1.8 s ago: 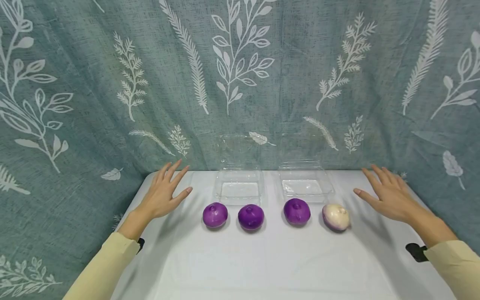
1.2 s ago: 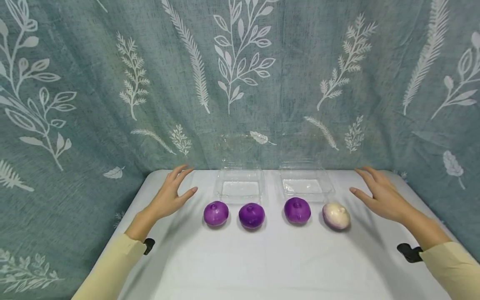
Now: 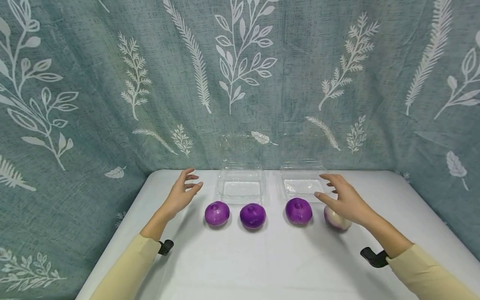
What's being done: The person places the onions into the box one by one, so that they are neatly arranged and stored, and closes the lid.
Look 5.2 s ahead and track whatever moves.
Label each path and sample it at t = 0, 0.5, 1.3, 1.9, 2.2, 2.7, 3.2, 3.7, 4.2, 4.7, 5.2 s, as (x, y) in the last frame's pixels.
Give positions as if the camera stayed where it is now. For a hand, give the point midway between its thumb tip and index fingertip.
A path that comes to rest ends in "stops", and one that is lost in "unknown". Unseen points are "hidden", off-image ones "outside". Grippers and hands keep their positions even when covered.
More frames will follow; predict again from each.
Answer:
dark purple onion: (253, 217) (253, 217) (253, 217) (252, 216) (253, 215) (252, 213) (251, 199) (247, 188) (241, 184) (237, 182) (235, 184)
left hand: (206, 175) (212, 178) (221, 182) (224, 184) stops
right hand: (320, 183) (296, 192) (270, 204) (260, 208) (258, 208) (258, 207) (256, 195) (252, 184) (247, 179) (242, 180) (240, 180)

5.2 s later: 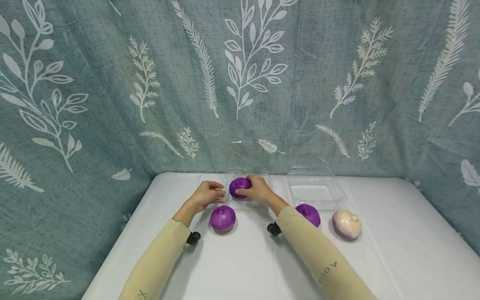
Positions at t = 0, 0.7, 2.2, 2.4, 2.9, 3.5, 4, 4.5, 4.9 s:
right hand: (246, 185) (246, 183) (256, 198) (255, 200) (245, 210) (232, 216) (228, 215) (229, 217) (237, 215)

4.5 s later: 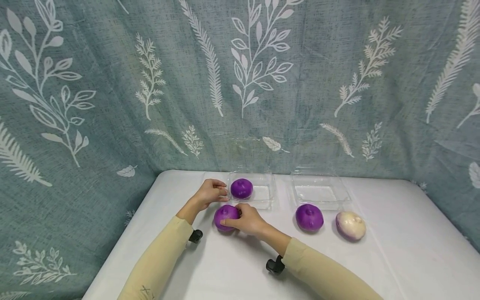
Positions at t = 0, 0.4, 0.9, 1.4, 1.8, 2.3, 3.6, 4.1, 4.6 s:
light purple onion: (227, 217) (235, 217) (246, 219) (259, 210) (266, 199) (268, 189) (263, 190) stops
right hand: (233, 215) (240, 214) (252, 216) (265, 205) (272, 195) (272, 184) (267, 187) (266, 188) (269, 183)

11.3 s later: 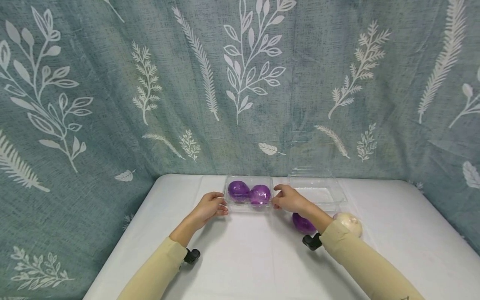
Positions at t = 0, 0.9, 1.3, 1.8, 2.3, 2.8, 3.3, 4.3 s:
left hand: (230, 196) (231, 196) (231, 196) (231, 196) (230, 196) (229, 188) (253, 186) (292, 187)
right hand: (277, 193) (276, 193) (276, 193) (276, 193) (277, 193) (288, 194) (321, 197) (357, 219)

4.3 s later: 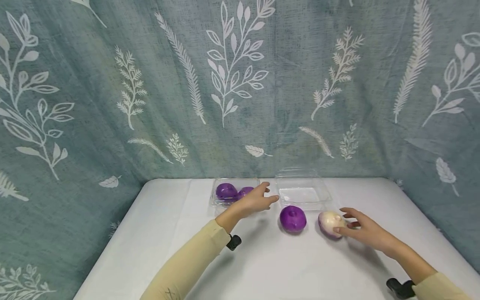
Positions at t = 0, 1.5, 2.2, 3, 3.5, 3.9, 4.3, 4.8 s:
white and purple onion: (331, 224) (330, 208) (313, 192) (298, 188) (294, 189) stops
right hand: (341, 216) (333, 205) (317, 190) (302, 187) (296, 189) (294, 188) (295, 189) (298, 189)

